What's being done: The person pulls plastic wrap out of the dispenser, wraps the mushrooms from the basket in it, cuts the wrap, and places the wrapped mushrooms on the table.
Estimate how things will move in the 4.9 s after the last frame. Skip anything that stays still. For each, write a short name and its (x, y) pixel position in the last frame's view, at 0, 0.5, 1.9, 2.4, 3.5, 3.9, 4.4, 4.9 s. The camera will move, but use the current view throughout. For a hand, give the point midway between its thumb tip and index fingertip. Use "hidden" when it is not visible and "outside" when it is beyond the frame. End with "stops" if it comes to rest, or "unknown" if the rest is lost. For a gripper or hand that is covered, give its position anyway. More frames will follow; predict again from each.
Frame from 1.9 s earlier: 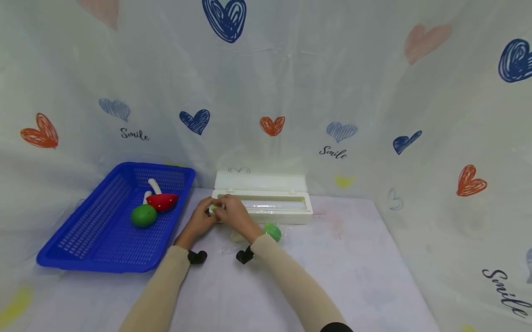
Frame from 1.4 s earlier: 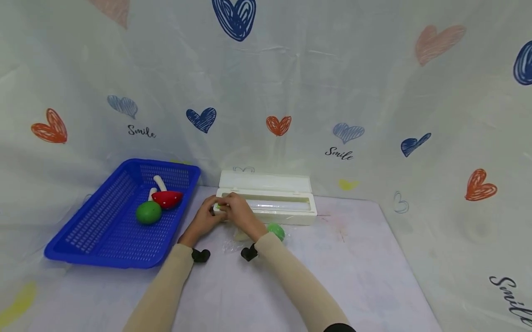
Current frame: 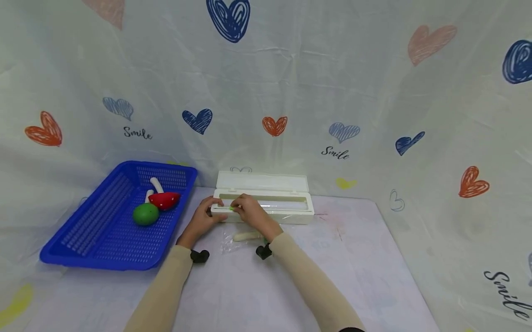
small green slide cutter: (232, 208) (236, 208) (252, 209) (259, 208) (271, 208) (283, 209) (290, 209) (303, 210)
right hand: (228, 210) (231, 210) (248, 211) (257, 212) (268, 212) (280, 212) (289, 212) (301, 212)

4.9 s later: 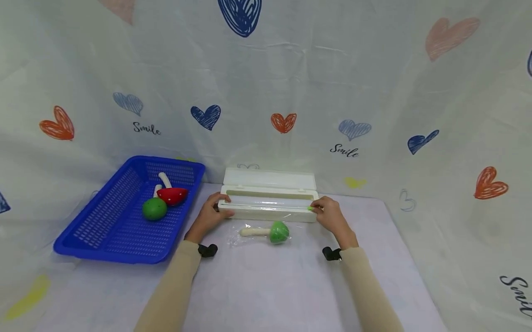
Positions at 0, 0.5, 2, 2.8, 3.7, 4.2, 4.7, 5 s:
green-capped toy mushroom in plastic wrap: (268, 231) (268, 231) (268, 230) (266, 252) (266, 248) (267, 249) (266, 245) (266, 244)
left hand: (228, 208) (228, 208) (247, 236) (244, 266) (238, 254) stops
right hand: (309, 210) (317, 210) (281, 235) (281, 252) (282, 240) stops

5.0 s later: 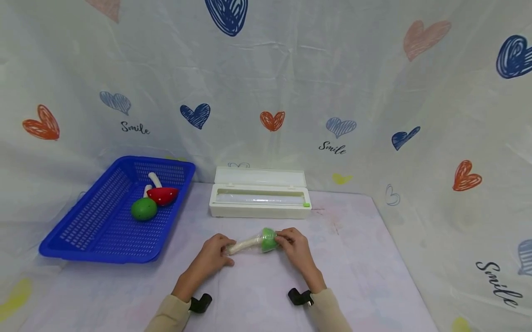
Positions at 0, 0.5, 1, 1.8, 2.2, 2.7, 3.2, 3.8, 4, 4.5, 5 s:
green-capped toy mushroom in plastic wrap: (257, 241) (263, 242) (277, 237) (310, 228) (321, 221) (336, 214) (339, 214) (344, 215) stops
left hand: (230, 255) (234, 251) (246, 247) (283, 245) (298, 237) (318, 240) (319, 238) (275, 209) (253, 198) (230, 196) (224, 195)
right hand: (272, 239) (279, 236) (295, 234) (325, 222) (338, 215) (355, 208) (356, 209) (344, 200) (335, 195) (307, 194) (287, 204)

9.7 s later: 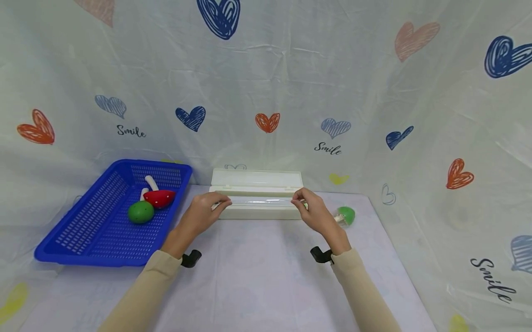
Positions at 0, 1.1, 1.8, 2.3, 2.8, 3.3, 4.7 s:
clear plastic wrap sheet: (261, 201) (262, 203) (263, 203) (263, 206) (259, 229) (257, 240) (253, 244)
left hand: (226, 204) (226, 208) (225, 209) (224, 213) (220, 252) (218, 270) (199, 242)
right hand: (291, 202) (294, 205) (297, 207) (298, 212) (294, 249) (287, 269) (286, 269)

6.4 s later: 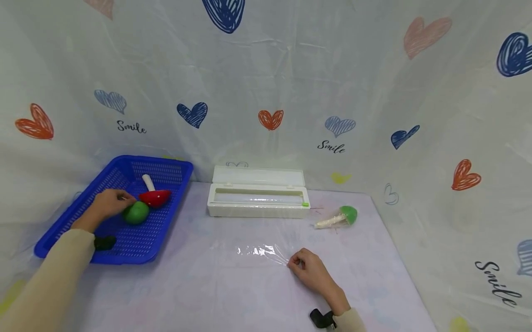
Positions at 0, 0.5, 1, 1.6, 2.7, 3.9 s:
green-capped toy mushroom: (136, 211) (131, 218) (125, 225) (151, 210) (148, 203) (188, 208)

